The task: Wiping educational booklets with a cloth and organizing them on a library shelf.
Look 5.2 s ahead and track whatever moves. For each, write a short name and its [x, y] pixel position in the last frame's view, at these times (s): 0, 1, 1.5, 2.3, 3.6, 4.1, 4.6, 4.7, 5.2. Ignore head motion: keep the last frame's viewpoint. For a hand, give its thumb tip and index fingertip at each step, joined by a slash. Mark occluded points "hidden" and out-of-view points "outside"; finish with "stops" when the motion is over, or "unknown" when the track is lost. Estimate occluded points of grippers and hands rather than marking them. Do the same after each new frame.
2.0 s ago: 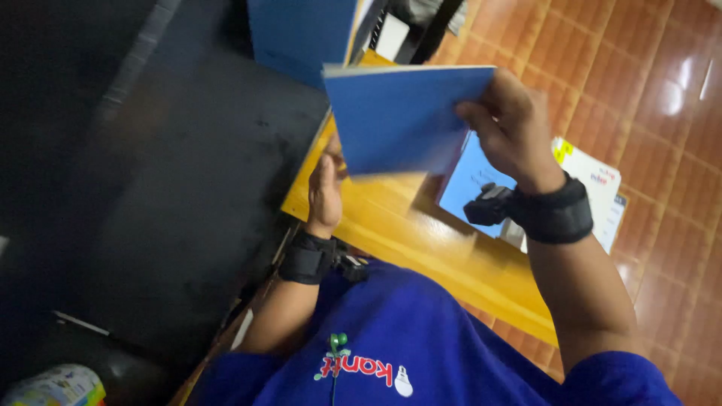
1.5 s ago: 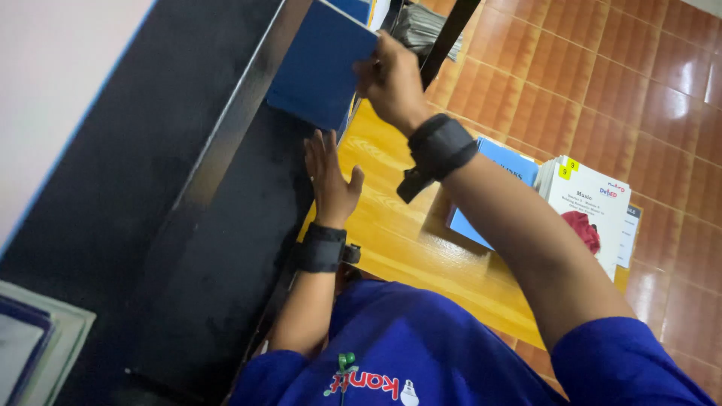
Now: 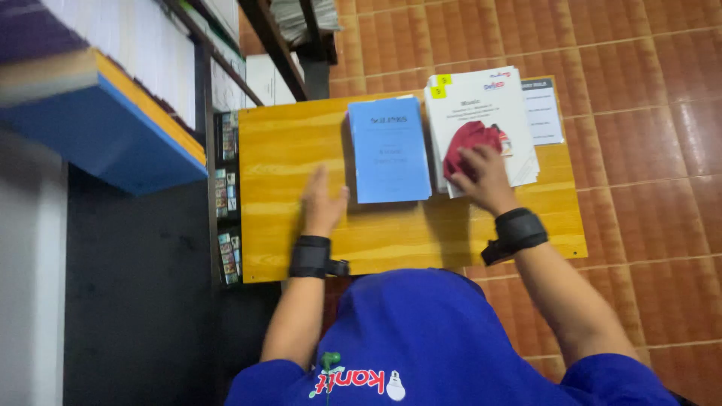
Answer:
blue booklet: [389, 149] [407, 144] [488, 132] [487, 154] [360, 105] [366, 116] [388, 137] [359, 108] [344, 116]
red cloth: [472, 149] [487, 167] [519, 157] [543, 128] [382, 147] [367, 147] [413, 103] [361, 149] [424, 134]
left hand: [342, 189]/[319, 164] [394, 195]/[382, 192] [434, 213]/[454, 161] [410, 233]/[454, 179] [375, 191]/[342, 108] [369, 211]/[385, 147] [368, 209]/[389, 150] [356, 189]/[372, 148] [316, 149]/[341, 131]
right hand: [455, 175]/[463, 151] [456, 169]/[466, 156] [486, 163]/[496, 141] [508, 127]/[539, 106] [396, 164]/[391, 146] [365, 187]/[371, 164] [392, 153]/[406, 124] [362, 194]/[357, 168] [430, 172]/[424, 155]

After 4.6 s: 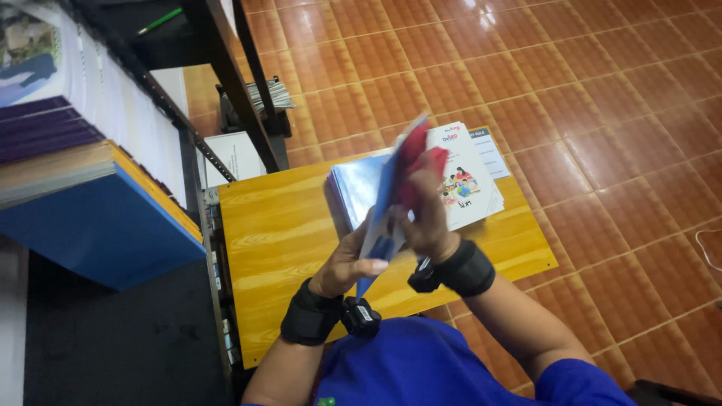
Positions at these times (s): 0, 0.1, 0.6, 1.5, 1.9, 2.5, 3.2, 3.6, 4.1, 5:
blue booklet: [389, 197] [358, 172] [344, 181] [430, 184] [440, 194] [443, 200] [452, 204] [472, 202] [497, 196] [478, 197]
red cloth: [415, 167] [369, 212] [415, 190] [453, 190] [453, 190] [453, 190] hidden hidden hidden hidden
left hand: [378, 268]/[389, 208] [363, 249]/[370, 207] [321, 214]/[341, 193] [446, 242]/[428, 193] [456, 254]/[438, 202] [457, 253]/[439, 212] [374, 255]/[333, 217] [404, 247]/[360, 203] [433, 244]/[392, 192] [409, 246]/[377, 198]
right hand: [393, 212]/[406, 184] [368, 253]/[364, 229] [424, 224]/[418, 209] [440, 260]/[440, 181] [453, 269]/[439, 192] [462, 268]/[441, 199] [539, 226]/[537, 183] [570, 227]/[574, 183] [590, 225]/[600, 183] [575, 226]/[581, 183]

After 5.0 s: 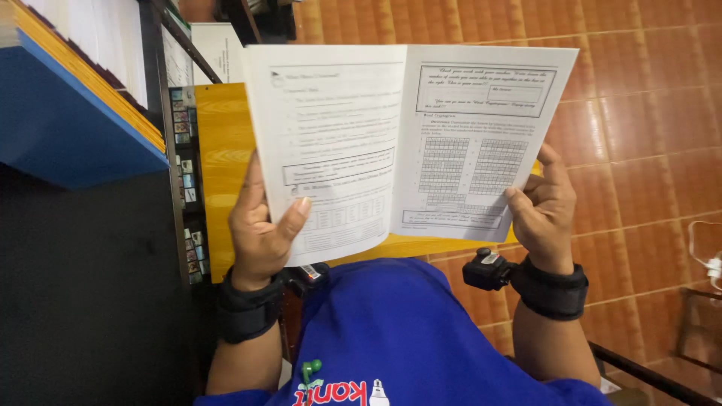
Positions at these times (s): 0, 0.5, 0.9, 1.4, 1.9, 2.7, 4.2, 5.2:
blue booklet: [400, 147] [399, 143] [408, 141] [420, 135] [411, 134] [369, 148] outside [131, 195]
red cloth: [382, 154] [382, 154] [382, 154] [382, 154] [382, 154] [382, 154] [382, 154] [438, 142]
left hand: [307, 200]/[271, 139] [297, 198]/[259, 134] [306, 189]/[273, 128] [324, 190]/[286, 130] [332, 208]/[276, 158] [316, 228]/[258, 185] [201, 189]/[127, 189] [240, 174]/[186, 156]
right hand: [511, 188]/[529, 138] [517, 192]/[544, 138] [529, 196]/[559, 148] [537, 186]/[568, 137] [522, 159]/[534, 106] [481, 155]/[481, 104] [72, 110]/[21, 89] [425, 143]/[430, 124]

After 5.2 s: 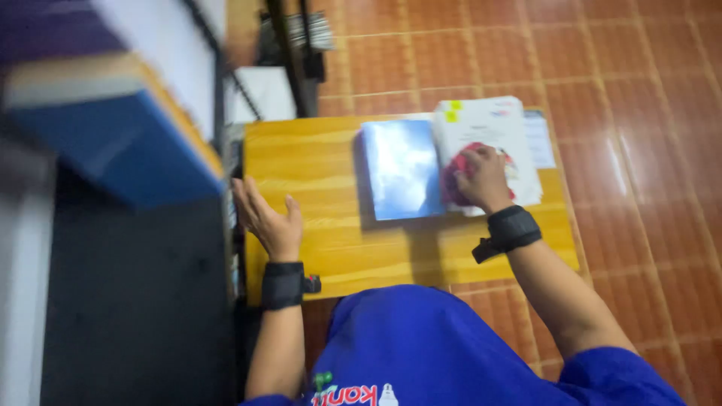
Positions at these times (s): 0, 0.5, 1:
blue booklet: [403, 169] [418, 177] [426, 197]
red cloth: [468, 171] [491, 188] [514, 221]
left hand: [289, 198]/[247, 180] [396, 213]/[367, 192] [386, 231]/[369, 222]
right hand: [456, 174]/[461, 157] [454, 204]/[459, 188] [469, 214]/[474, 201]

